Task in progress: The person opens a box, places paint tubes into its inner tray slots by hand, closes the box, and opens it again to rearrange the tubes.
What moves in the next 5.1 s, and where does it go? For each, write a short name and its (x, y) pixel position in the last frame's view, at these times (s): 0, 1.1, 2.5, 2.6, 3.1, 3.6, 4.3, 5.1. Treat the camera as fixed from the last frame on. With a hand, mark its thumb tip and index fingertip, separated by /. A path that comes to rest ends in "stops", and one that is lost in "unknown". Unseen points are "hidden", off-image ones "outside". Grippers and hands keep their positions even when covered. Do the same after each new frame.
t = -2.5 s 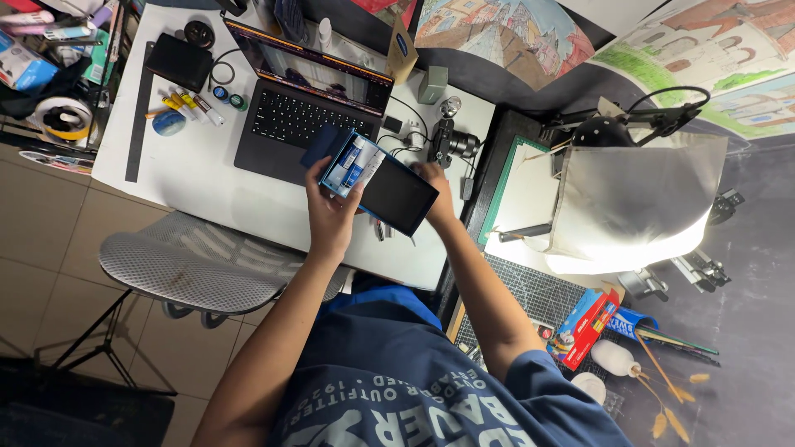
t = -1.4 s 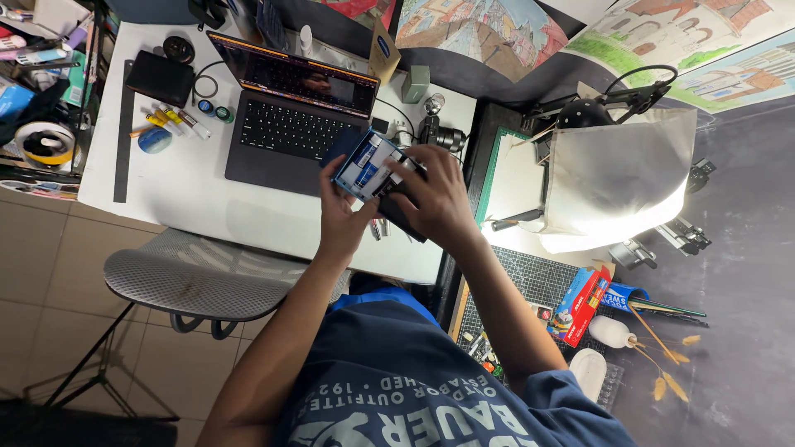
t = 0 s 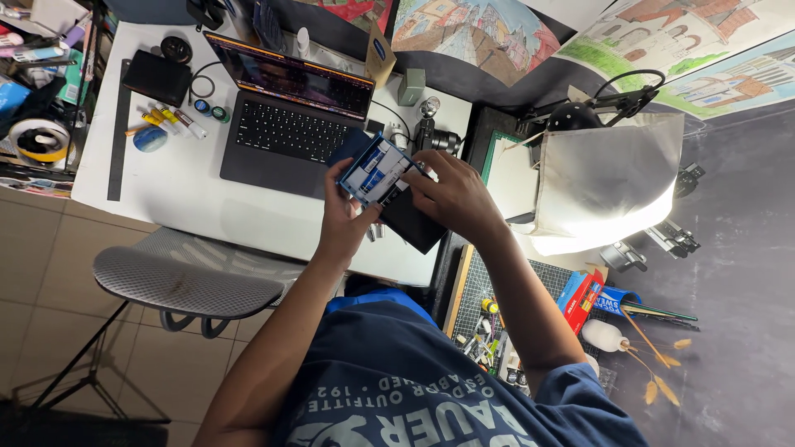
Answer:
blue paint box with black inner tray: (390, 190) (392, 194) (386, 192) (384, 193) (368, 184) (335, 176) (346, 177) (348, 191)
black-label paint tube: (395, 187) (395, 190) (390, 189) (388, 189) (364, 186) (329, 178) (341, 177) (350, 194)
dark green-label paint tube: hidden hidden hidden hidden hidden (404, 205) (432, 187) (368, 188)
left hand: (381, 207)/(353, 161) (382, 211)/(355, 163) (376, 213)/(346, 165) (375, 213)/(343, 165) (338, 194)/(317, 166) (309, 194)/(276, 172) (325, 196)/(289, 168) (328, 204)/(300, 171)
right hand: (416, 191)/(406, 177) (411, 192)/(410, 160) (410, 184)/(409, 166) (406, 187)/(407, 167) (448, 155)/(431, 157) (418, 207)/(409, 197) (421, 184)/(435, 179) (371, 208)/(358, 200)

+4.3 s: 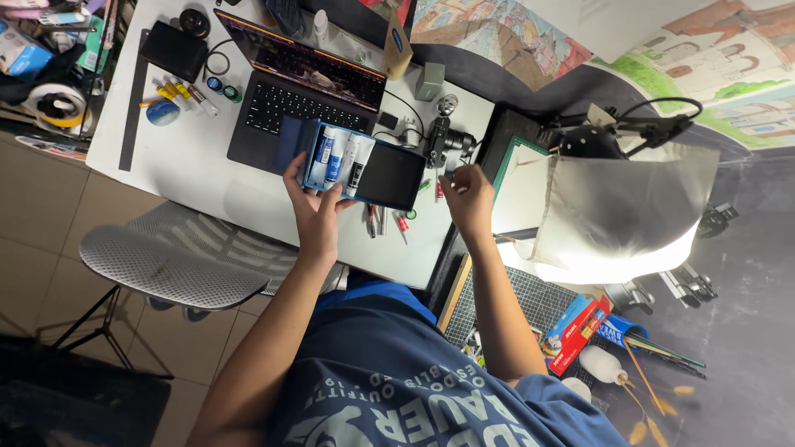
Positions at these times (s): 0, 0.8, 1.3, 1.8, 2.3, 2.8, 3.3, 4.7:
blue paint box with black inner tray: (363, 168) (364, 183) (364, 194) (371, 205) (371, 205) (371, 200) (345, 189) (353, 190)
black-label paint tube: (358, 168) (365, 186) (364, 189) (370, 198) (373, 195) (368, 195) (345, 184) (353, 185)
dark green-label paint tube: (451, 183) (384, 183) (378, 196) (380, 210) (382, 209) (375, 207) (353, 196) (361, 195)
left hand: (340, 186)/(306, 154) (342, 194)/(317, 158) (336, 190)/(312, 160) (343, 195)/(324, 163) (355, 202)/(326, 162) (368, 214)/(318, 157) (335, 198)/(288, 156) (341, 196)/(295, 156)
right hand: (441, 179)/(455, 175) (386, 204)/(373, 194) (373, 220)/(364, 196) (386, 221)/(390, 190) (385, 222)/(392, 197) (399, 194)/(402, 174) (423, 178)/(432, 181) (418, 185)/(435, 173)

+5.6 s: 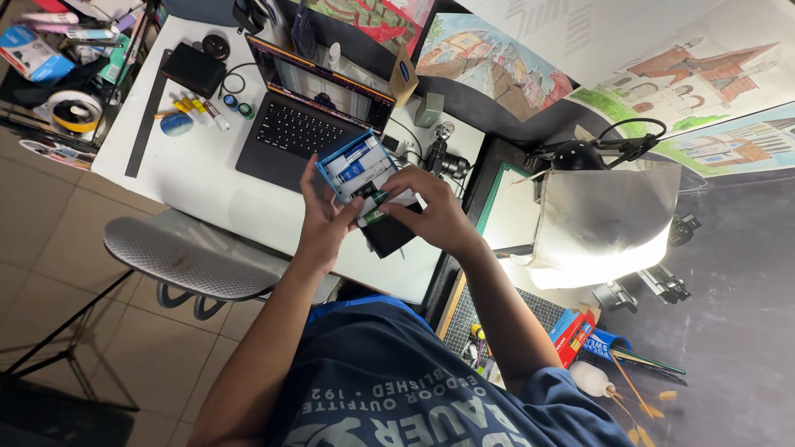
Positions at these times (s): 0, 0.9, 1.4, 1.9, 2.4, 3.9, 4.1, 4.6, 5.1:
blue paint box with black inner tray: (370, 192) (367, 190) (359, 186) (355, 191) (358, 183) (360, 188) (360, 189) (359, 191) (330, 179)
black-label paint tube: (369, 187) (365, 187) (357, 183) (352, 187) (355, 178) (357, 185) (359, 186) (358, 186) (327, 176)
dark green-label paint tube: (378, 196) (374, 195) (366, 191) (361, 195) (366, 188) (367, 195) (369, 196) (367, 196) (337, 184)
light green-label paint tube: (381, 211) (380, 205) (371, 202) (367, 206) (369, 199) (368, 206) (370, 208) (368, 209) (342, 195)
crimson-label paint tube: hidden hidden (435, 207) (432, 204) (441, 194) (381, 215) (382, 218) (379, 217) (354, 204)
left hand: (360, 202)/(317, 159) (361, 216)/(311, 156) (361, 213)/(303, 159) (351, 212)/(293, 159) (356, 202)/(298, 153) (359, 224)/(304, 159) (360, 225)/(309, 160) (360, 224)/(308, 161) (335, 207)/(280, 161)
right hand: (382, 212)/(384, 191) (402, 199)/(408, 187) (445, 170)/(440, 171) (424, 213)/(436, 213) (437, 206)/(443, 201) (404, 211)/(403, 192) (401, 213)/(403, 195) (399, 210)/(402, 195) (419, 189)/(416, 179)

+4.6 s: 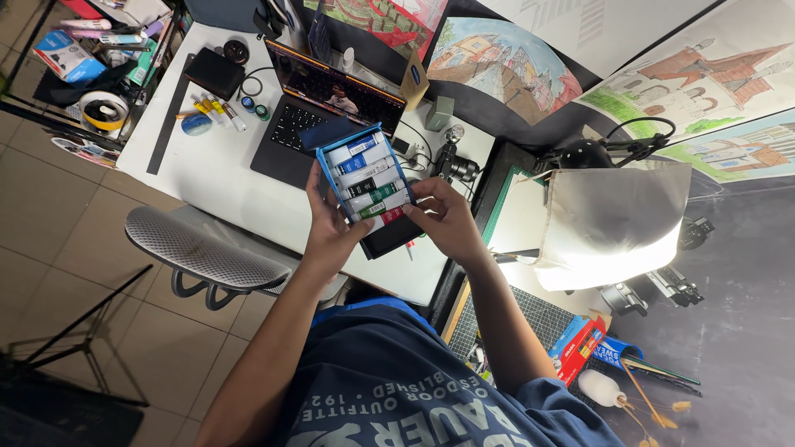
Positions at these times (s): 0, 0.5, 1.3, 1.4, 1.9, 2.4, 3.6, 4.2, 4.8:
blue paint box with black inner tray: (369, 190) (339, 178) (337, 192) (338, 192) (347, 184) (344, 180) (329, 184) (347, 194) (319, 157)
black-label paint tube: (368, 185) (337, 175) (333, 187) (334, 187) (344, 179) (340, 176) (326, 181) (345, 190) (316, 159)
dark green-label paint tube: (376, 195) (347, 183) (344, 196) (344, 196) (354, 187) (353, 182) (339, 188) (357, 199) (330, 166)
light green-label paint tube: (378, 207) (352, 194) (350, 207) (351, 207) (360, 198) (355, 195) (344, 200) (358, 213) (335, 182)
crimson-label paint tube: (389, 216) (364, 203) (360, 216) (361, 217) (372, 206) (370, 200) (358, 205) (369, 221) (351, 185)
bright red-label paint tube: (409, 247) (409, 247) (406, 222) (406, 218) (404, 199) (358, 229) (366, 217) (369, 234) (356, 202)
left hand: (369, 222)/(319, 160) (345, 206)/(291, 160) (338, 217)/(300, 173) (339, 217)/(302, 172) (345, 207)/(305, 165) (348, 218)/(300, 165) (346, 235)/(285, 177) (352, 242)/(305, 174) (341, 213)/(282, 158)
right hand: (409, 209)/(412, 194) (428, 188)/(426, 178) (387, 237)/(385, 226) (389, 235)/(388, 221) (407, 202)/(415, 185) (360, 244)/(348, 229) (374, 208)/(374, 186) (377, 244)/(373, 227) (431, 192)/(428, 165)

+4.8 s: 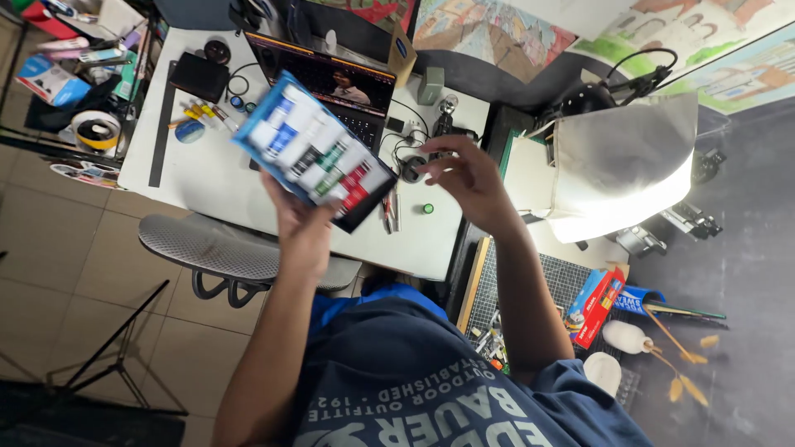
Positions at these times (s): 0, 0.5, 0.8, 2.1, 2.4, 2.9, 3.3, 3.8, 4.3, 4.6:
blue paint box with black inner tray: (316, 151) (334, 145) (337, 154) (96, 176) (116, 158) (121, 134) (78, 70) (61, 38) (123, 46) (101, 34)
black-label paint tube: (312, 154) (329, 144) (331, 154) (90, 177) (111, 159) (114, 134) (67, 69) (50, 34) (116, 45) (95, 37)
dark green-label paint tube: (327, 160) (341, 151) (345, 160) (110, 185) (132, 167) (134, 139) (88, 76) (70, 46) (133, 58) (116, 49)
light green-label paint tube: (333, 176) (346, 166) (350, 174) (117, 202) (140, 181) (145, 152) (102, 88) (79, 61) (140, 76) (124, 66)
crimson-label paint tube: (350, 179) (363, 169) (367, 179) (138, 208) (158, 187) (164, 148) (119, 90) (96, 68) (156, 84) (145, 71)
bright red-label paint tube: (356, 195) (368, 183) (371, 195) (141, 224) (164, 202) (174, 163) (125, 108) (99, 85) (158, 102) (142, 101)
brown-label paint tube: (225, 117) (225, 117) (225, 117) (225, 117) (225, 117) (225, 117) (218, 99) (210, 79) outside (17, 12)
left hand: (341, 207)/(278, 156) (354, 191)/(290, 141) (357, 202)/(291, 146) (98, 220)/(34, 167) (133, 199)/(55, 148) (119, 151)/(89, 127) (80, 100)/(40, 56) (52, 66)/(21, 8) (107, 71)/(91, 37) (93, 68)/(65, 24)
right hand: (432, 181)/(427, 153) (443, 195)/(439, 187) (446, 209)/(439, 203) (265, 226)/(258, 217) (283, 202)/(278, 190) (255, 130)/(257, 130) (280, 135)/(281, 121) (245, 112)/(246, 83) (131, 63)/(166, 31) (138, 67)/(158, 53)

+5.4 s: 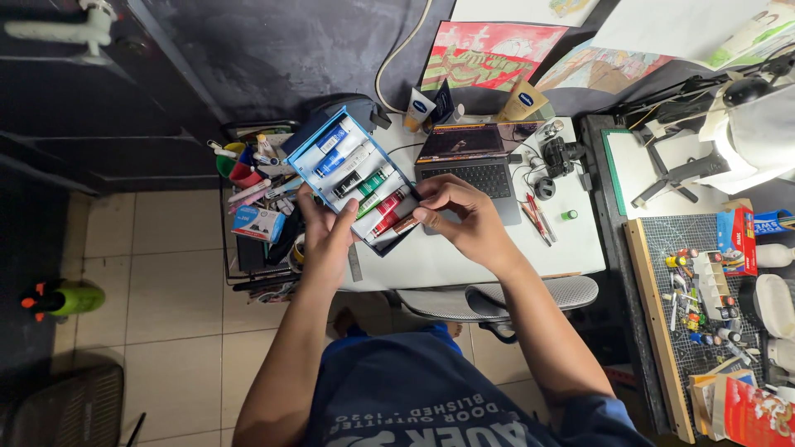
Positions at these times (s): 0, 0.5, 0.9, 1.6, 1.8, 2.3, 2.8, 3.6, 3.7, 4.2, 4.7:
blue paint box with black inner tray: (355, 180) (360, 182) (366, 176) (375, 187) (372, 188) (371, 193) (348, 191) (294, 202) (291, 204) (325, 212) (370, 212)
black-label paint tube: (353, 179) (356, 179) (362, 173) (373, 182) (369, 185) (369, 189) (344, 187) (290, 201) (288, 203) (322, 208) hidden
dark green-label paint tube: (368, 186) (369, 187) (376, 181) (385, 191) (380, 194) (380, 198) (356, 197) (306, 207) (302, 210) (334, 214) hidden
light green-label paint tube: (373, 201) (373, 202) (376, 195) (385, 205) (381, 208) (379, 213) (360, 210) (313, 218) (305, 223) (337, 225) (371, 231)
crimson-label paint tube: (386, 205) (386, 207) (391, 202) (396, 214) (393, 216) (389, 223) (373, 217) (327, 222) (323, 225) (350, 229) hidden
bright red-label paint tube: (389, 220) (386, 220) (392, 215) (395, 226) (392, 228) (386, 235) (372, 230) (329, 236) (325, 239) (351, 241) (387, 248)
brown-label paint tube: (404, 223) (401, 225) (404, 223) (413, 226) (409, 233) (393, 246) (384, 238) (343, 241) (339, 243) (362, 248) (394, 257)
yellow-label paint tube: hidden hidden hidden hidden hidden hidden hidden (396, 209) (394, 208) (392, 176) (354, 201)
left hand: (352, 202)/(322, 174) (351, 199)/(321, 166) (378, 223)/(332, 161) (386, 247)/(334, 168) (379, 245)/(333, 170) (377, 240)/(334, 176) (358, 228)/(309, 177) (305, 230)/(254, 195) (303, 234)/(251, 200) (318, 222)/(291, 200) (339, 211)/(341, 200)
right hand: (416, 215)/(423, 210) (420, 211)/(419, 208) (420, 210)/(422, 207) (407, 239)/(402, 220) (403, 238)/(397, 222) (398, 238)/(391, 230) (409, 217)/(392, 199) (400, 218)/(400, 209) (396, 216)/(399, 206) (398, 181)/(400, 179) (367, 212)/(372, 210)

